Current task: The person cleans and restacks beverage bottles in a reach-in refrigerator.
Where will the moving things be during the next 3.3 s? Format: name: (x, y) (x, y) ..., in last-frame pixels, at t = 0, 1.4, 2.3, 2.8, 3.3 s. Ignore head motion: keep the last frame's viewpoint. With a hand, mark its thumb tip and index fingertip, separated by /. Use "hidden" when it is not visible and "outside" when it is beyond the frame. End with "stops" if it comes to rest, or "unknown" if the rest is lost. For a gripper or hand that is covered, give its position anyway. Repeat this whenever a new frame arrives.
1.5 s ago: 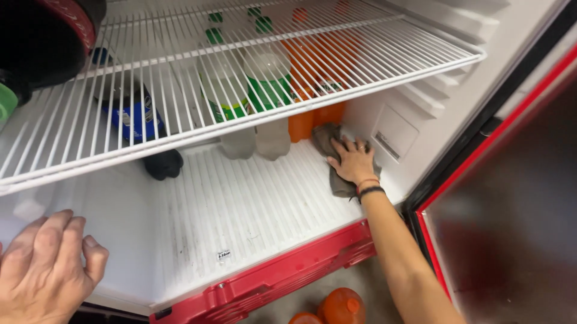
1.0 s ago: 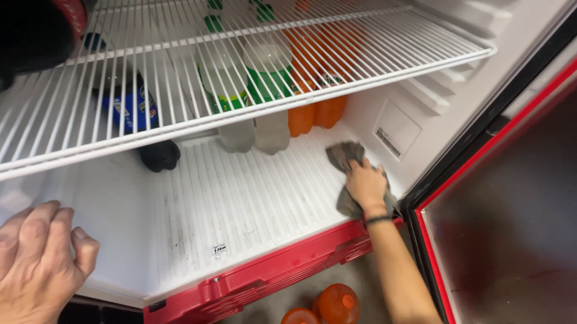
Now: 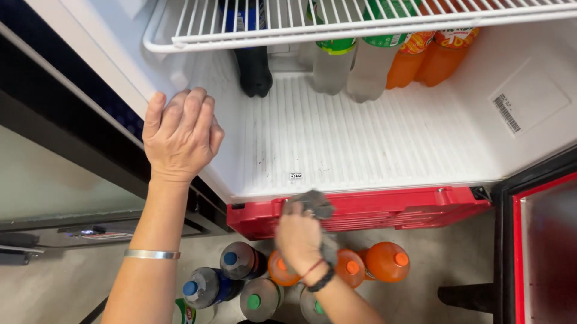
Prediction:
gray cleaning cloth: (312, 216) (301, 256) (432, 154) (442, 171) (449, 125)
left hand: (206, 114)/(203, 102) (212, 121)/(203, 103) (211, 122)/(206, 111) (215, 126)/(200, 113) (220, 127)/(207, 112)
right hand: (281, 229)/(289, 224) (282, 250)/(268, 243) (431, 131)/(443, 130) (411, 157)/(421, 146) (438, 117)/(459, 94)

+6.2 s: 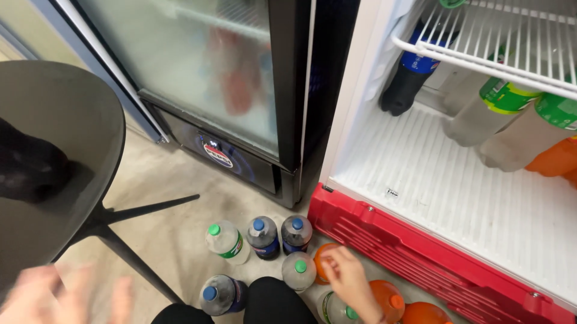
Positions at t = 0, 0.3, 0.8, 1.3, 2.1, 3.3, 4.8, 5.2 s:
large Pepsi bottle: (296, 234) (290, 236) (288, 237) (288, 237) (400, 237) (478, 133) (474, 92) (472, 90)
left hand: (139, 271)/(110, 261) (197, 280)/(185, 272) (223, 259)/(205, 246) (362, 110)/(362, 63) (358, 111)/(359, 68) (360, 111)/(363, 66) (361, 111)/(362, 69) (361, 110)/(359, 69)
right hand: (327, 259)/(326, 254) (295, 238)/(295, 220) (286, 228)/(292, 218) (288, 231)/(293, 222) (481, 244)/(489, 248) outside (501, 46)/outside (490, 45)/outside

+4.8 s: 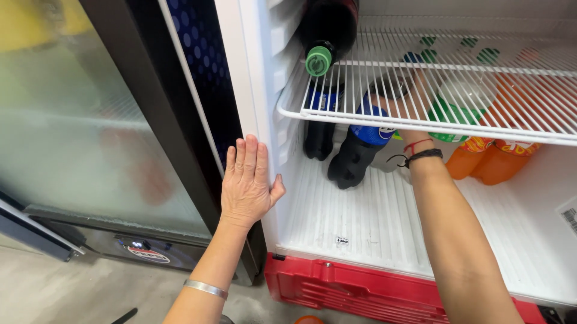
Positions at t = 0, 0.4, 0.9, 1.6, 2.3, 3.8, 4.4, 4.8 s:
large Pepsi bottle: (370, 131) (368, 128) (365, 128) (346, 128) (356, 123) (349, 131) stops
left hand: (277, 175)/(261, 143) (276, 175)/(257, 143) (278, 172)/(254, 141) (273, 173)/(252, 143) (273, 177)/(255, 147) (272, 184)/(257, 146) (271, 188)/(256, 156) (272, 193)/(258, 154)
right hand: (373, 93)/(418, 71) (366, 93)/(418, 68) (362, 94)/(417, 66) (325, 130)/(375, 99) (330, 145)/(371, 136) (292, 212)/(303, 210) outside outside/(224, 323)

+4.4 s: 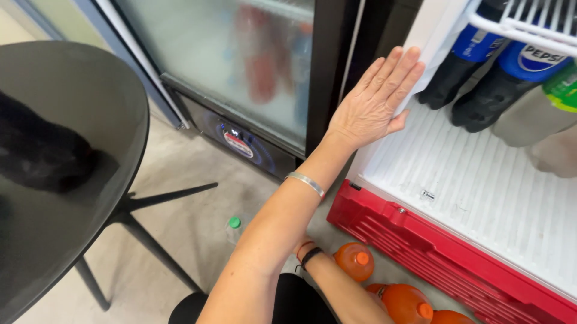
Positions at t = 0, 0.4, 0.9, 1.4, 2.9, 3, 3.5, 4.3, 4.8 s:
large Pepsi bottle: (303, 234) (306, 236) (539, 222) (557, 170) (486, 92) (493, 84) (484, 82) (465, 74) (465, 81)
right hand: (269, 233)/(273, 210) (311, 219)/(320, 212) outside outside (520, 47)/(572, 31) (472, 87)/(546, 72) (422, 125)/(480, 109) (420, 114)/(474, 97) (414, 121)/(471, 106)

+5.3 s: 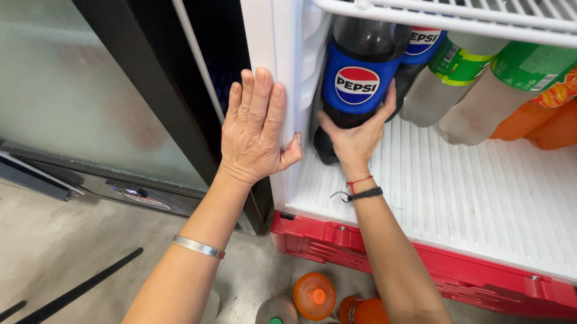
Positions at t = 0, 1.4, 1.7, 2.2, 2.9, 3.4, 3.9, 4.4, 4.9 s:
large Pepsi bottle: hidden hidden outside outside (474, 251) (493, 142) (437, 96) (435, 93) (431, 82)
left hand: (295, 130)/(278, 81) (300, 138)/(290, 98) (297, 140)/(286, 102) (294, 144)/(284, 93) (301, 139)/(292, 85) (304, 136)/(291, 86) (305, 134)/(294, 86) (303, 132)/(293, 85) (302, 132)/(289, 87)
right hand: (320, 114)/(393, 82) outside outside outside outside outside outside (388, 128)/(466, 90) (373, 133)/(432, 116)

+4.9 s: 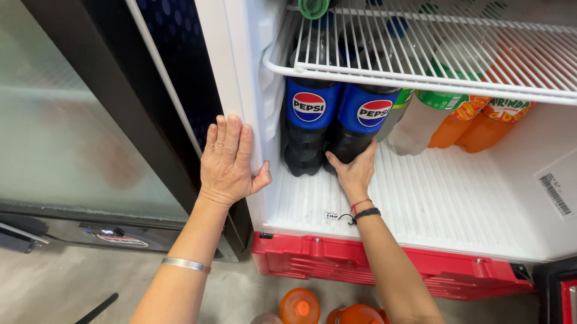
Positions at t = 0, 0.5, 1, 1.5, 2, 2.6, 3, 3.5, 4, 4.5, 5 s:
orange Mirinda bottle: (356, 315) (356, 315) (356, 315) (350, 322) (350, 323) (350, 323) (347, 321) (349, 320) (351, 316) outside (559, 251)
left hand: (263, 160)/(246, 124) (260, 159)/(241, 123) (259, 158)/(236, 120) (259, 157)/(235, 121) (259, 156)/(236, 121) (259, 156)/(236, 122) (260, 157)/(236, 122) (331, 220)/(328, 187) (331, 215)/(319, 188) stops
right hand: (328, 154)/(373, 136) (326, 156)/(372, 136) (374, 267)/(374, 261) outside/(371, 314) outside/(369, 313) outside/(366, 319) (357, 320)/(366, 311) (361, 306)/(371, 312) (368, 310)/(374, 315) outside outside

